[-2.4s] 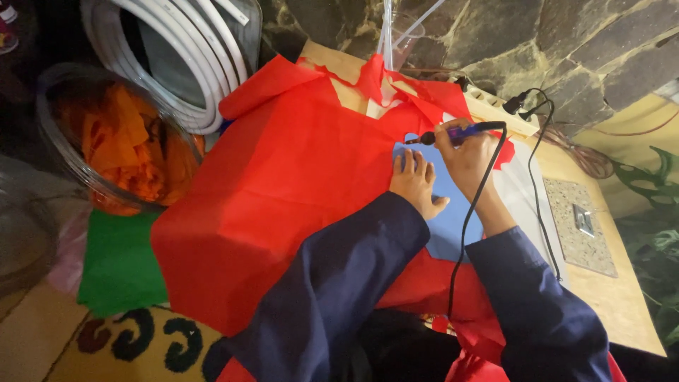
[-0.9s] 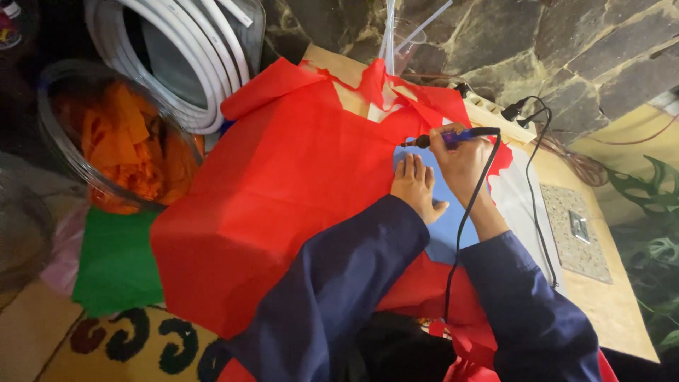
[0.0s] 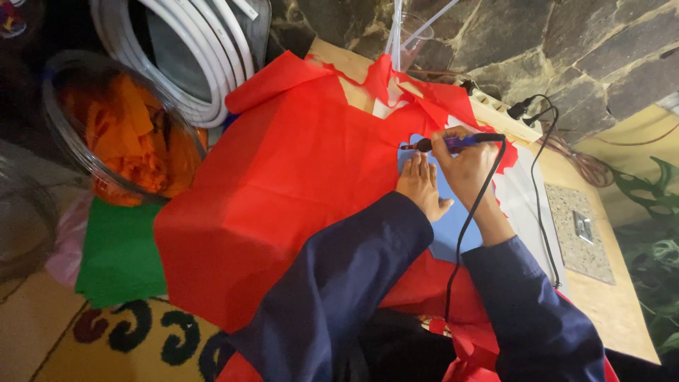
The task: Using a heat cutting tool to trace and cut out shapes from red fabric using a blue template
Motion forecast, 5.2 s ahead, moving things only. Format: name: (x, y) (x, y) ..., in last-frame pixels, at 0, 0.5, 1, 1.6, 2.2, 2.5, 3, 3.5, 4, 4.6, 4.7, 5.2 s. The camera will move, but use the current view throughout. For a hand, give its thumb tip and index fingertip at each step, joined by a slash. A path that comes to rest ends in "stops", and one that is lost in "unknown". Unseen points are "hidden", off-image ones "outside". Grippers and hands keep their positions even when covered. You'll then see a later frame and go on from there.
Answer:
blue and black corded heat cutting tool: (445, 143) (445, 148) (445, 152) (443, 136) (446, 131) (450, 133) (456, 135) (449, 134) (445, 138) (444, 147) stops

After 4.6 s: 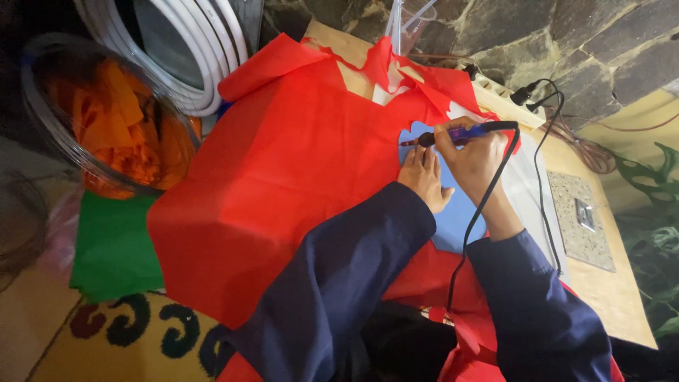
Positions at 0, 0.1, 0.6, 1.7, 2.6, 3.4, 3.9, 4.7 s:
blue and black corded heat cutting tool: (447, 136) (446, 136) (447, 140) (442, 132) (636, 275) (560, 216) (524, 213) (458, 179)
left hand: (453, 189)/(434, 156) (454, 189)/(435, 155) (454, 186)/(435, 155) (455, 187)/(438, 156) (426, 186)/(439, 164) (424, 185)/(431, 154) (419, 147)/(425, 148) (422, 136)/(415, 148)
right hand: (437, 127)/(442, 133) (437, 128)/(443, 134) (437, 131)/(441, 139) (432, 125)/(437, 129) (640, 276)/(640, 259) (561, 212)/(555, 207) (518, 204)/(519, 200) (451, 168)/(451, 169)

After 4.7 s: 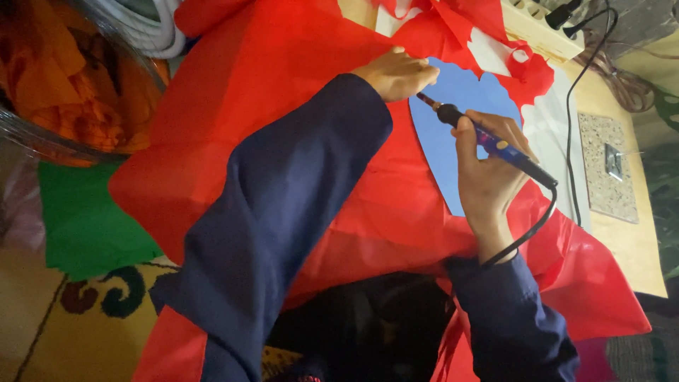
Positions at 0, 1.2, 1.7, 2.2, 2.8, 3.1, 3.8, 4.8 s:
blue and black corded heat cutting tool: (474, 131) (457, 119) (460, 130) (459, 122) (462, 131) (461, 129) (469, 140) (479, 156)
left hand: (428, 72)/(418, 88) (428, 66)/(416, 81) (424, 67)/(415, 80) (422, 70)/(413, 83) (424, 69)/(413, 81) (420, 73)/(414, 80) (428, 69)/(416, 81) (417, 89)/(426, 69)
right hand: (466, 117)/(466, 118) (444, 105)/(448, 104) (451, 112)/(447, 118) (449, 107)/(446, 111) (456, 115)/(450, 122) (454, 113)/(449, 119) (462, 121)/(455, 129) (473, 138)/(463, 143)

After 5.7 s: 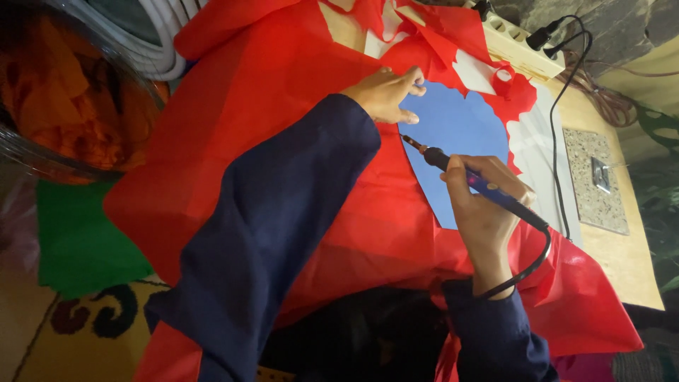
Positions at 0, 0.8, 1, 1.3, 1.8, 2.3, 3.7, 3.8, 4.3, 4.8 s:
blue and black corded heat cutting tool: (465, 175) (472, 186) (492, 188) (495, 186) (462, 176) (454, 173) (471, 208) (474, 213) (476, 219) (465, 207)
left hand: (416, 118)/(414, 90) (416, 124)/(420, 107) (416, 123)/(419, 109) (407, 110)/(418, 112) (407, 107)/(418, 112) (408, 106)/(418, 112) (420, 139)/(419, 116) (420, 138)/(425, 116) (422, 141)/(425, 127) (419, 136)/(424, 127)
right hand: (460, 159)/(450, 163) (466, 170)/(455, 176) (485, 175)/(485, 166) (489, 181)/(481, 167) (451, 166)/(453, 160) (442, 160)/(446, 156) (463, 192)/(459, 191) (464, 197)/(460, 195) (467, 204)/(463, 203) (455, 190)/(454, 193)

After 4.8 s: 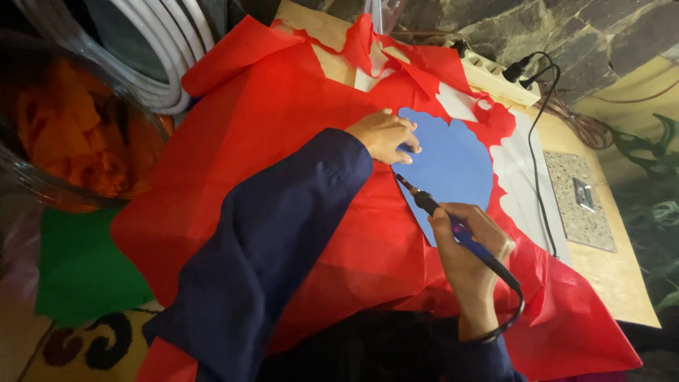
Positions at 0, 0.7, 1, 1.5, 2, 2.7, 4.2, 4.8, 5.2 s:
blue and black corded heat cutting tool: (451, 224) (463, 237) (469, 246) (475, 254) (468, 243) (458, 235) (472, 258) (485, 268) (494, 282)
left hand: (409, 160)/(414, 152) (414, 175)/(415, 155) (414, 180)/(413, 153) (411, 176)/(411, 154) (413, 183)/(423, 151) (416, 184)/(423, 152) (420, 196)/(418, 162) (422, 204)/(424, 151) (422, 207)/(420, 158)
right hand: (441, 209)/(441, 211) (452, 223)/(450, 226) (459, 230)/(454, 231) (467, 241)/(462, 241) (460, 229)/(458, 225) (448, 218)/(446, 220) (468, 241)/(464, 247) (474, 249)/(472, 255) (484, 266)/(478, 267)

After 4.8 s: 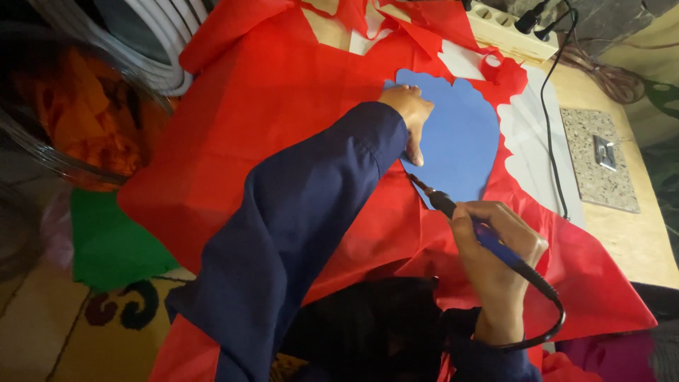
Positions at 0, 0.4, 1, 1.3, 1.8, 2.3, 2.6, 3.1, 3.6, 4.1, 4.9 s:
blue and black corded heat cutting tool: (473, 226) (482, 239) (469, 227) (462, 221) (479, 247) (593, 289) (532, 253) (522, 247) (511, 265) (473, 240) (464, 233)
left hand: (419, 168)/(422, 115) (419, 172)/(418, 122) (421, 172)/(423, 114) (420, 172)/(424, 116) (422, 174)/(424, 102) (419, 173)/(432, 127) (423, 181)/(435, 128) (427, 186)/(437, 129) (428, 181)/(437, 127) (429, 175)/(434, 131) (427, 175)/(434, 133)
right hand: (463, 208)/(460, 214) (473, 224)/(466, 225) (459, 208)/(458, 214) (456, 206)/(453, 210) (471, 232)/(462, 232) (580, 274)/(588, 268) (522, 239)/(539, 240) (506, 245)/(509, 239) (509, 247)/(506, 244) (465, 221)/(465, 227) (459, 215)/(456, 222)

